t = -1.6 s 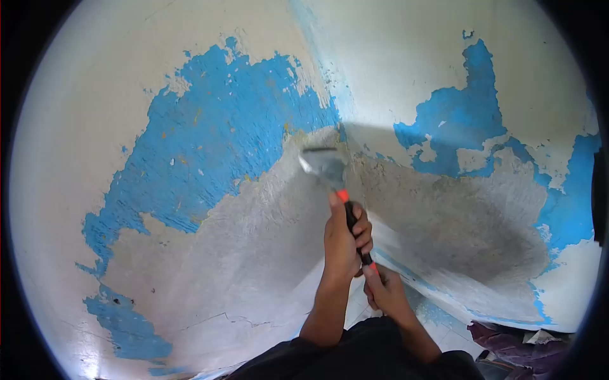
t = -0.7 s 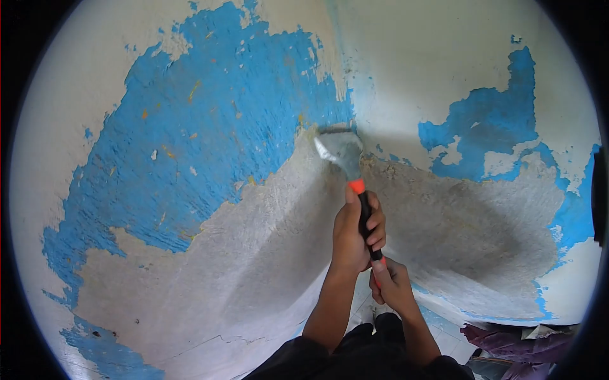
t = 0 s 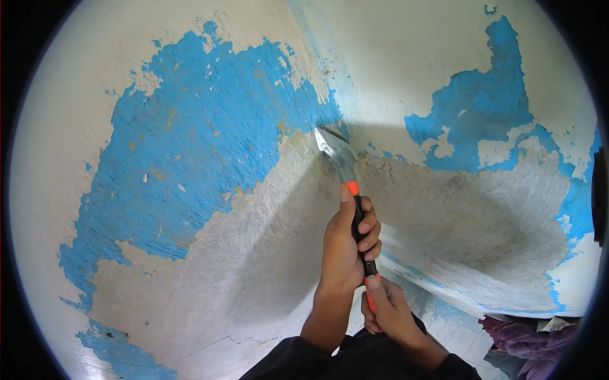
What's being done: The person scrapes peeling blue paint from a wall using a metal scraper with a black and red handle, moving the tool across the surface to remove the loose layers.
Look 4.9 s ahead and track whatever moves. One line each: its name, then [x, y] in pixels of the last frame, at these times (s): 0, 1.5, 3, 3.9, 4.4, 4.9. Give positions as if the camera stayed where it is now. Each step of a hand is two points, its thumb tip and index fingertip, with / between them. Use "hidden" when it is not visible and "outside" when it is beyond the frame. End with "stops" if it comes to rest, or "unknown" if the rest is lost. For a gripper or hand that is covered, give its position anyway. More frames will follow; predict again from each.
right hand: [371, 278]/[362, 299] [380, 281]/[367, 301] [369, 272]/[361, 293] [366, 267]/[363, 287] [369, 271]/[368, 290] [374, 259]/[372, 282]

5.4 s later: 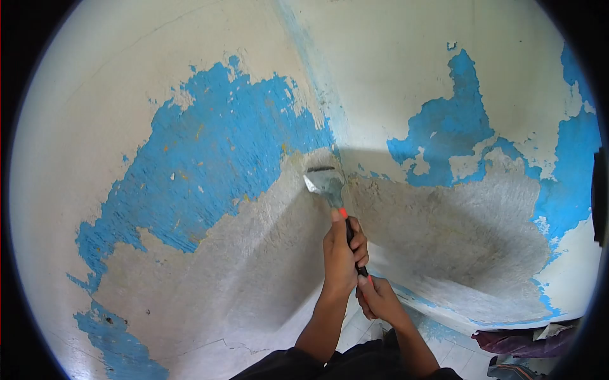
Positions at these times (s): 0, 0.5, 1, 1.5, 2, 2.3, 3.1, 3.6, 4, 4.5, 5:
metal scraper with black and red handle: [343, 213] [346, 201] [340, 212] [343, 190] [339, 208] [309, 273] [277, 296] [280, 291] [283, 288] [284, 276] [283, 274]
left hand: [332, 207]/[358, 226] [334, 198]/[360, 218] [326, 208]/[354, 228] [329, 188]/[358, 209] [324, 210]/[354, 227] [282, 275]/[317, 288] [251, 304]/[287, 318] [248, 301]/[285, 316] [248, 300]/[286, 316] [241, 292]/[286, 309] [249, 291]/[294, 306]
right hand: [360, 277]/[360, 298] [364, 263]/[366, 287] [359, 272]/[361, 292] [361, 261]/[362, 284] [360, 274]/[363, 291] [357, 321]/[357, 311] [344, 352]/[348, 322] [346, 344]/[349, 318] [349, 344]/[351, 320] [353, 338]/[357, 315] [356, 337]/[363, 314]

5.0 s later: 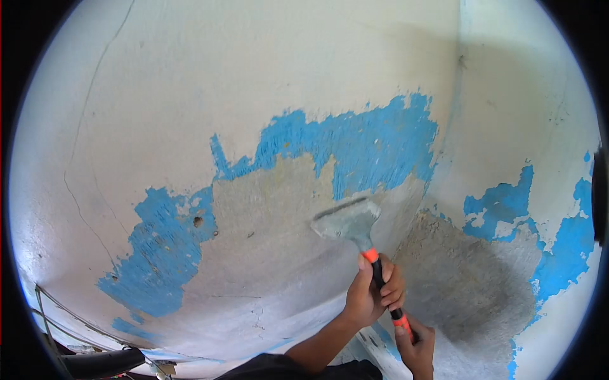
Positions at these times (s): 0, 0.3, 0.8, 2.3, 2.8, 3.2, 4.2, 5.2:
metal scraper with black and red handle: [370, 256] [369, 251] [366, 257] [358, 265] [359, 256] [366, 253] [360, 259] [362, 262]
left hand: [354, 255]/[386, 278] [358, 254]/[388, 274] [356, 259]/[384, 279] [345, 262]/[373, 286] [342, 256]/[375, 281] [350, 254]/[380, 281] [345, 254]/[374, 281] [349, 259]/[378, 284]
right hand: [395, 328]/[400, 314] [398, 323]/[401, 309] [395, 327]/[397, 311] [385, 330]/[386, 320] [384, 331]/[387, 319] [385, 331]/[389, 321] [380, 331]/[384, 322] [386, 332]/[388, 323]

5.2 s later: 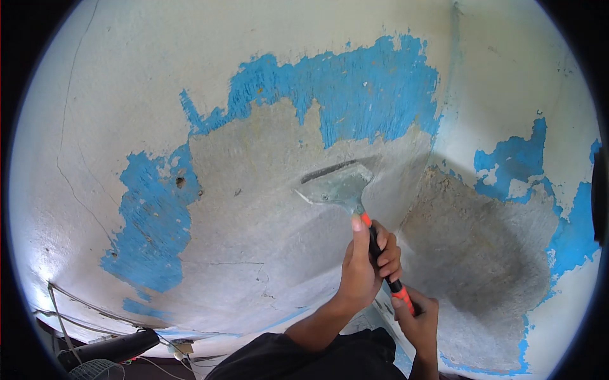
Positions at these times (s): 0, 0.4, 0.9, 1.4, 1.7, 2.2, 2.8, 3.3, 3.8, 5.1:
metal scraper with black and red handle: [365, 220] [364, 217] [332, 210] [334, 220] [336, 215] [339, 222] [334, 240] [374, 218] [382, 204] [397, 204]
left hand: [348, 216]/[381, 244] [345, 214]/[380, 243] [303, 213]/[353, 243] [301, 218]/[351, 248] [304, 216]/[356, 245] [311, 224]/[358, 249] [313, 237]/[352, 261] [364, 210]/[387, 238] [372, 195]/[399, 225] [390, 197]/[413, 224]
right hand: [394, 299]/[396, 289] [392, 299]/[396, 286] [377, 302]/[386, 278] [377, 308]/[386, 289] [381, 305]/[389, 285] [381, 304]/[387, 284] [368, 313]/[374, 309] [388, 304]/[385, 284] [405, 290]/[397, 272] [425, 275]/[423, 257]

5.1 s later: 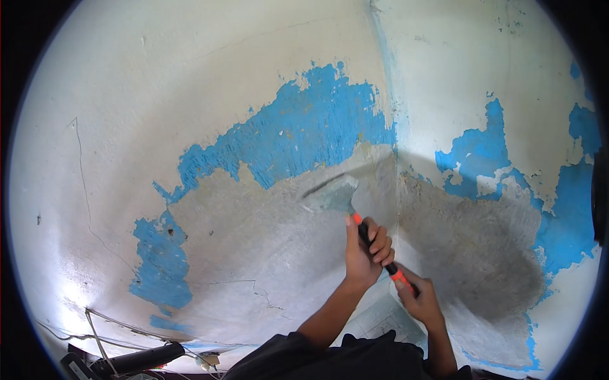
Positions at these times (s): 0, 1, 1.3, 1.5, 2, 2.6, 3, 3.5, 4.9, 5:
metal scraper with black and red handle: [357, 219] [358, 217] [357, 210] [360, 208] [363, 203] [367, 211] [370, 209] [372, 208] [361, 209] [365, 219]
left hand: [343, 216]/[370, 238] [377, 210]/[372, 236] [377, 205]/[371, 230] [381, 201]/[374, 227] [386, 194]/[379, 221] [388, 204]/[382, 230] [393, 203]/[386, 228] [391, 198]/[385, 225] [383, 201]/[379, 228] [385, 209]/[382, 235]
right hand: [397, 283]/[396, 265] [393, 279]/[393, 261] [394, 276]/[393, 257] [395, 274]/[395, 256] [401, 271]/[401, 253] [405, 274]/[403, 259] [409, 272]/[407, 257] [407, 268]/[405, 252] [405, 272]/[404, 256] [403, 275]/[404, 260]

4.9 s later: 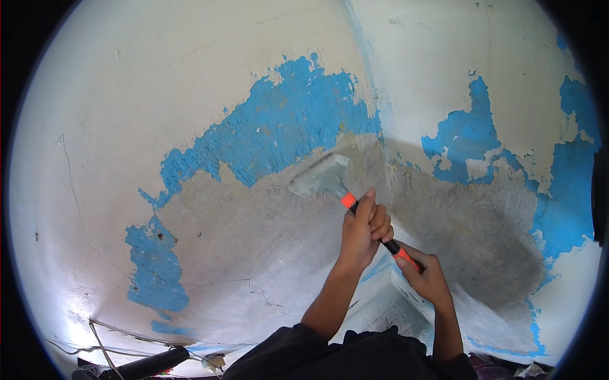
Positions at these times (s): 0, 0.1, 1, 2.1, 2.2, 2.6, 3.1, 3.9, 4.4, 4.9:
metal scraper with black and red handle: [348, 200] [354, 211] [348, 209] [346, 206] [341, 202] [339, 201] [340, 200] [334, 205] [330, 218] [317, 211]
left hand: [369, 192]/[368, 219] [373, 199]/[371, 226] [366, 198]/[362, 225] [365, 195]/[362, 223] [361, 191]/[358, 219] [360, 192]/[355, 219] [361, 190]/[357, 219] [355, 195]/[352, 223] [349, 207]/[346, 235] [338, 199]/[333, 230]
right hand: [398, 262]/[397, 246] [397, 266]/[397, 250] [389, 266]/[388, 250] [391, 265]/[391, 250] [389, 265]/[389, 248] [387, 264]/[387, 249] [390, 263]/[390, 250] [383, 268]/[384, 254] [374, 277]/[376, 262] [371, 276]/[373, 260]

